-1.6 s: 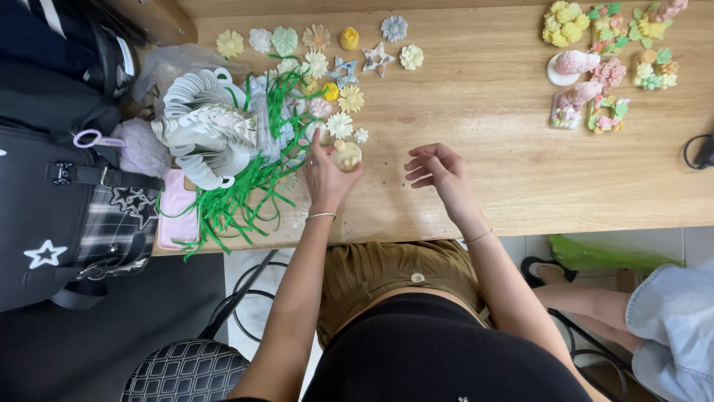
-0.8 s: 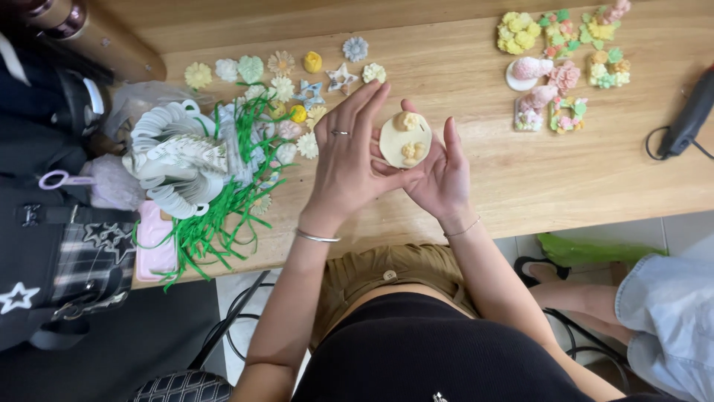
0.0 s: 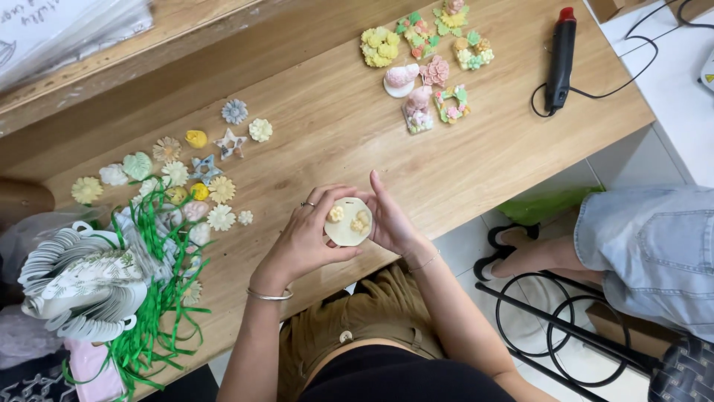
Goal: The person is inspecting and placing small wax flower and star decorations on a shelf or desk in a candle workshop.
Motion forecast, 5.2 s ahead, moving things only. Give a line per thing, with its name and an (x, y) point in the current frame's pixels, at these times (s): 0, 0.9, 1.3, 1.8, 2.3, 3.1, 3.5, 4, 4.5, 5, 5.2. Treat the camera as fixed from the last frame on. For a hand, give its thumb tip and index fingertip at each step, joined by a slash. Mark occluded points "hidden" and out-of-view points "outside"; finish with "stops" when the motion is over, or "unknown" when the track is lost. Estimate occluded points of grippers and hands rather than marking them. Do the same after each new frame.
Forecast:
round cream wax tablet with two small figures: (348, 221) (348, 204) (341, 190) (342, 189) (304, 191) (251, 178) (233, 172) (238, 172) (265, 196) (300, 192) (301, 195)
left hand: (359, 254)/(354, 192) (379, 225)/(320, 170) (358, 231)/(301, 172) (362, 224)/(319, 168) (327, 206)/(272, 171) (209, 187)/(249, 164) (199, 194)/(236, 164) (204, 188)/(238, 164) (298, 215)/(217, 188) (322, 208)/(274, 198) (332, 217)/(257, 189)
right hand: (378, 175)/(335, 197) (370, 161)/(326, 144) (378, 138)/(309, 126) (378, 137)/(305, 126) (353, 152)/(291, 143) (333, 168)/(291, 155) (322, 182)/(289, 161) (342, 171)/(297, 157) (341, 172)/(297, 158) (336, 164)/(296, 154) (337, 164)/(292, 163)

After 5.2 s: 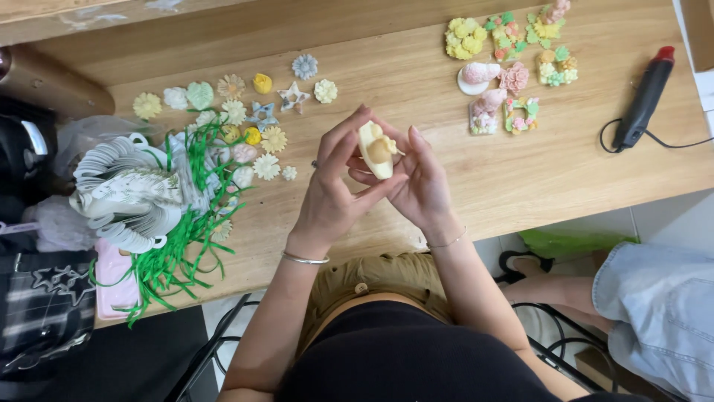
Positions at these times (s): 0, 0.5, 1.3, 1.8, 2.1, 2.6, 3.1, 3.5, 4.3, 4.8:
round cream wax tablet with two small figures: (377, 150) (352, 126) (409, 149) (389, 186) (339, 326) outside outside outside outside outside
left hand: (400, 179)/(354, 126) (361, 140)/(329, 99) (434, 167)/(385, 145) (419, 205)/(364, 187) (374, 334)/(313, 369) outside outside outside outside outside
right hand: (416, 129)/(370, 118) (425, 132)/(376, 129) (450, 142)/(403, 134) (431, 161)/(383, 164) (370, 267)/(321, 298) outside outside outside outside outside

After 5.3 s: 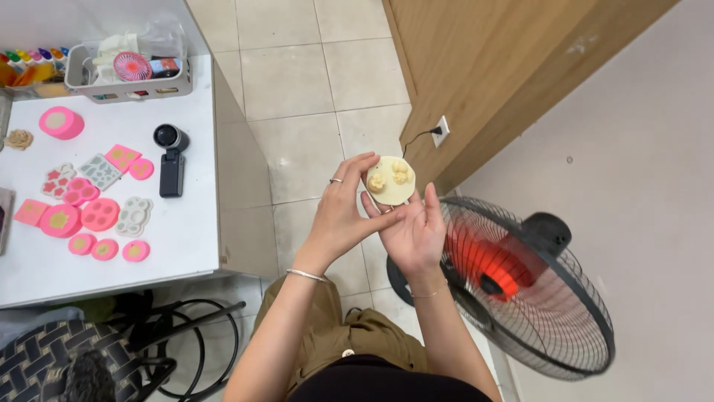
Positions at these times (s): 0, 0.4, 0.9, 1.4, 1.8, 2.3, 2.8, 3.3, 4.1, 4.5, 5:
round cream wax tablet with two small figures: (390, 181) (338, 40) outside outside outside outside outside outside outside outside outside
left hand: (402, 211)/(373, 156) (349, 71)/(325, 22) outside outside outside outside outside outside outside outside outside
right hand: (433, 182)/(392, 162) (377, 47)/(344, 38) outside outside outside outside outside outside outside outside outside

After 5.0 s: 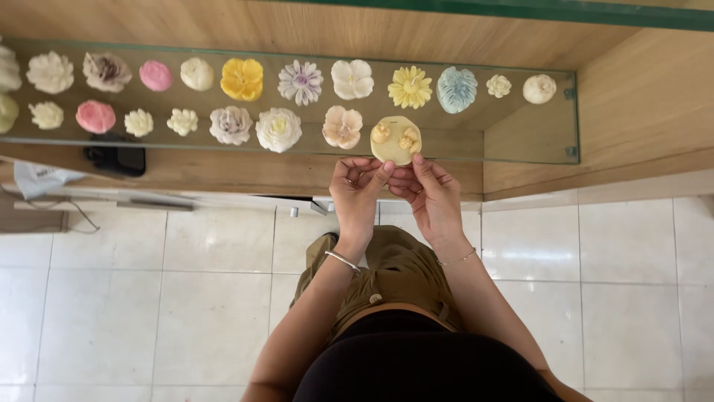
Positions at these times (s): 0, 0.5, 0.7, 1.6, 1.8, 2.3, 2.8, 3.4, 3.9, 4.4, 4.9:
left hand: (386, 166)/(369, 161) (383, 161)/(372, 156) (394, 185)/(381, 183) (671, 357)/(672, 347) outside outside outside outside outside outside outside
right hand: (423, 160)/(409, 165) (432, 160)/(408, 167) (452, 194)/(421, 194) outside/(700, 399) outside outside outside outside outside outside outside

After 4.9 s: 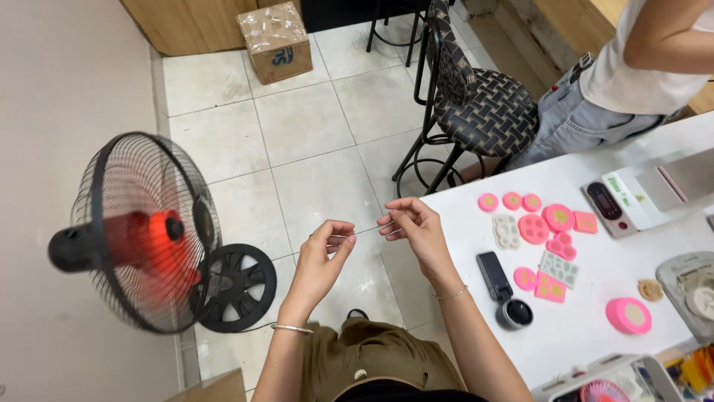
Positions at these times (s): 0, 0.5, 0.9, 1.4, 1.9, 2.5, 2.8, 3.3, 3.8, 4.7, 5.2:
left hand: (353, 237)/(351, 229) (334, 92)/(333, 84) (336, 11)/(336, 11) outside outside outside outside outside outside outside outside
right hand: (396, 209)/(388, 208) (381, 95)/(377, 93) (371, 27)/(367, 24) outside outside outside outside outside outside outside outside

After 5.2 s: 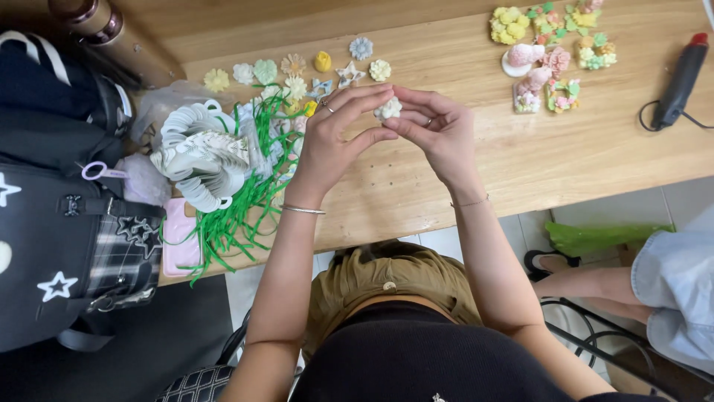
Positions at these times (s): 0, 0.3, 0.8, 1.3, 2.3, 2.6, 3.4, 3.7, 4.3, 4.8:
small white wax flower candle: (388, 108) (400, 106) (400, 92) (428, 102) (458, 120) (477, 117) (456, 155) (424, 214) outside outside
left hand: (394, 136)/(390, 96) (408, 122)/(397, 88) (383, 86)/(388, 63) (405, 109)/(414, 93) (458, 140)/(448, 108) (473, 136)/(465, 91) (462, 169)/(449, 153) (442, 230)/(413, 215) outside outside
right hand: (393, 121)/(396, 89) (425, 102)/(406, 98) (416, 116)/(416, 94) (444, 112)/(444, 94) (500, 138)/(476, 113) (515, 151)/(517, 107) (490, 154)/(452, 130) (456, 192)/(416, 175) outside outside

